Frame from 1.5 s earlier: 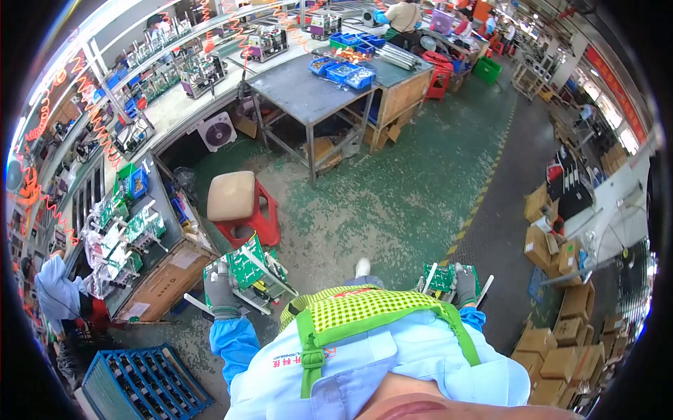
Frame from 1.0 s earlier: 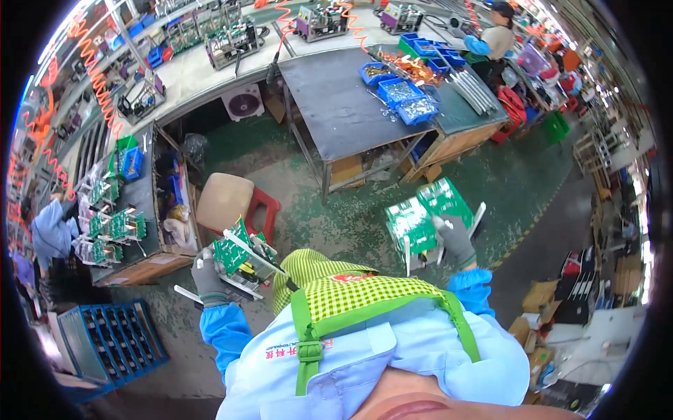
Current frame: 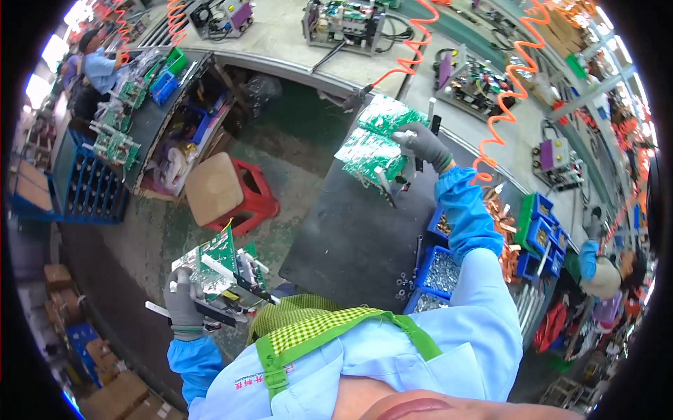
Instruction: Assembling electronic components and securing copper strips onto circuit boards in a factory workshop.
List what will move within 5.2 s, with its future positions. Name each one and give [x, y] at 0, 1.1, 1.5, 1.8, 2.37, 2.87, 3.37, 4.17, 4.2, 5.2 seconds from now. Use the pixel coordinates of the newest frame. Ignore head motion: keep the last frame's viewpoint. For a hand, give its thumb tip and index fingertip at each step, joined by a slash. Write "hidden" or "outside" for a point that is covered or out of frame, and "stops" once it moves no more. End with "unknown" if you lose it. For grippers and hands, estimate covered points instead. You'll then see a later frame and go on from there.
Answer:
green circuit board assembly: [370, 155] [392, 154] stops
green circuit board assembly: [223, 252] [353, 189] [371, 198] [375, 196] [381, 193] stops
green circuit board assembly: [197, 270] [313, 216] [338, 234] [333, 232] [341, 234] [359, 246] [355, 236] [362, 235] [362, 235] [369, 232]
left hand: [181, 270]/[190, 272] [348, 201]/[349, 200] [403, 229]/[397, 223] [403, 237]/[382, 215] [327, 200]/[331, 200] [351, 230]/[358, 230] [330, 216]/[335, 216] [435, 154]/[444, 158] [437, 147]/[446, 151] [412, 119]/[415, 118]
right hand: [394, 133]/[397, 142] [439, 144]/[442, 135] [409, 209]/[412, 195] [413, 194]/[413, 193] [387, 265]/[410, 244] [381, 272]/[383, 261] [372, 264]/[379, 256] [325, 251]/[329, 270] [326, 251]/[330, 271] [363, 241]/[370, 244]

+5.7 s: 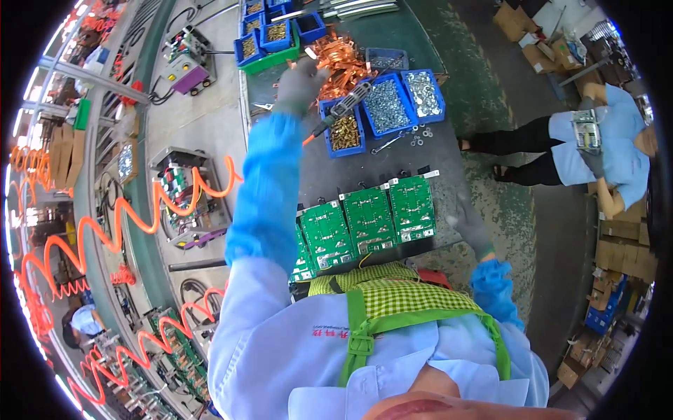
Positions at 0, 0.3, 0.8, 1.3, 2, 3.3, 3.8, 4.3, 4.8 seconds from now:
flat copper strip: hidden hidden hidden hidden hidden [451, 143] [437, 208] [455, 199] [447, 201]
flat copper strip: hidden hidden hidden hidden hidden [464, 137] [441, 204] [459, 198] [451, 199]
flat copper strip: hidden hidden hidden hidden hidden [463, 176] [454, 216] [469, 204] [469, 198]
left hand: [326, 71]/[317, 68] [332, 85]/[324, 73] [328, 83]/[321, 78] [331, 80]/[332, 73] [318, 71]/[318, 67] [442, 128]/[445, 113] [432, 202]/[432, 196] [448, 196]/[446, 190] [445, 206]/[434, 184]
right hand: [449, 220]/[458, 196] [438, 300]/[445, 289] [426, 305]/[432, 298] [428, 306]/[435, 300] [425, 303]/[429, 293] [432, 290]/[437, 284] [466, 287]/[467, 279] [476, 282]/[478, 274] [461, 235]/[464, 212]

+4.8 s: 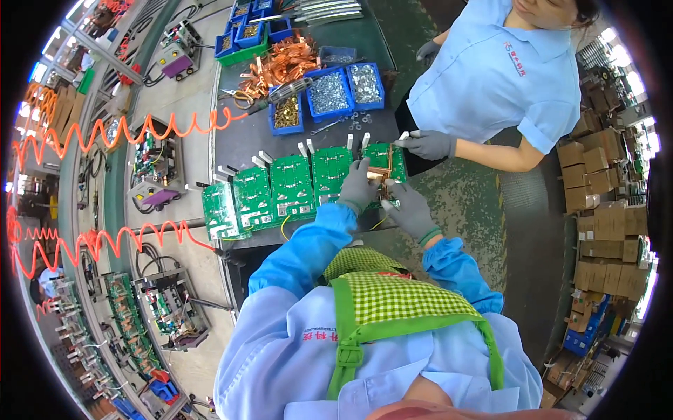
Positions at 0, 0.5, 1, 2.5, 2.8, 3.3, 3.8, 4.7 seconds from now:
left hand: [376, 182]/[365, 158] [330, 208]/[328, 182] [333, 208]/[330, 184] [297, 125]/[297, 102] [297, 119]/[298, 101] [293, 113]/[297, 101] [287, 104]/[288, 101] [285, 104]/[286, 101]
right hand: [386, 205]/[391, 181] [385, 198]/[388, 170] [380, 199]/[384, 172] [381, 235]/[395, 217] [380, 242]/[394, 226] [383, 255]/[397, 242] [383, 244]/[396, 231] [385, 244]/[396, 231]

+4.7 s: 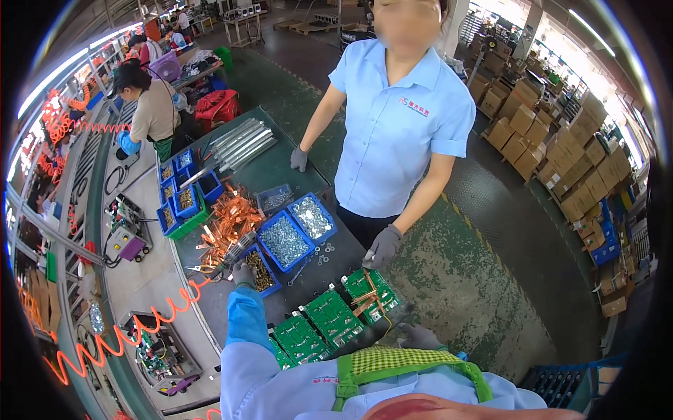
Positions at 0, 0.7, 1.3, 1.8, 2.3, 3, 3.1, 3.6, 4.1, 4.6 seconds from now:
flat copper strip: [364, 307] [364, 307] [364, 307] [364, 307] [360, 309] [328, 319] [335, 323] [324, 331] [314, 370] [268, 406]
flat copper strip: [364, 298] [364, 298] [364, 298] [364, 298] [355, 298] [325, 311] [334, 313] [324, 315] [314, 329] [314, 329]
handful of brass screws: hidden [241, 252] [234, 259] [301, 376] [344, 384] [313, 396] [309, 398] [290, 404] [280, 395] [280, 394]
left hand: [246, 262]/[246, 258] [229, 247]/[233, 245] [218, 253]/[226, 239] [282, 370]/[289, 364] [328, 378]/[335, 374] [300, 409]/[303, 398] [294, 413]/[296, 403] [275, 399]/[277, 393] [263, 393]/[266, 391] [264, 390]/[266, 388]
right hand: [400, 342]/[402, 327] [395, 342]/[397, 326] [397, 330]/[394, 312] [382, 300]/[380, 283] [366, 291]/[369, 286] [334, 303]/[339, 297] [329, 301]/[334, 298] [328, 310]/[330, 300] [323, 349]/[320, 347] [292, 407]/[289, 400]

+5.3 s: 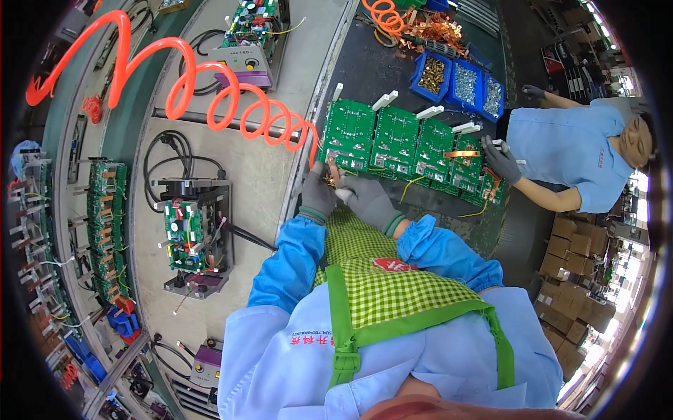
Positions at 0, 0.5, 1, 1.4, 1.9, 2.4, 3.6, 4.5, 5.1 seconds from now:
flat copper strip: [334, 171] [322, 169] [306, 181] hidden hidden hidden [325, 162] [326, 171] [317, 172]
small silver washers: hidden hidden hidden hidden [487, 94] hidden [347, 154] [330, 159] [336, 163]
left hand: [317, 164]/[330, 162] [320, 165]/[325, 166] [304, 173]/[311, 173] [302, 174]/[309, 175] [296, 181]/[303, 180] [295, 180]/[301, 180] [321, 165]/[326, 164] [320, 157]/[327, 159] [315, 159]/[322, 159]
right hand: [342, 193]/[342, 186] [400, 170]/[399, 155] [511, 109]/[512, 102] [490, 102]/[491, 99] [487, 93]/[486, 88] [458, 91]/[454, 89] [348, 152]/[342, 146] [333, 156]/[330, 149] [338, 164]/[337, 157]

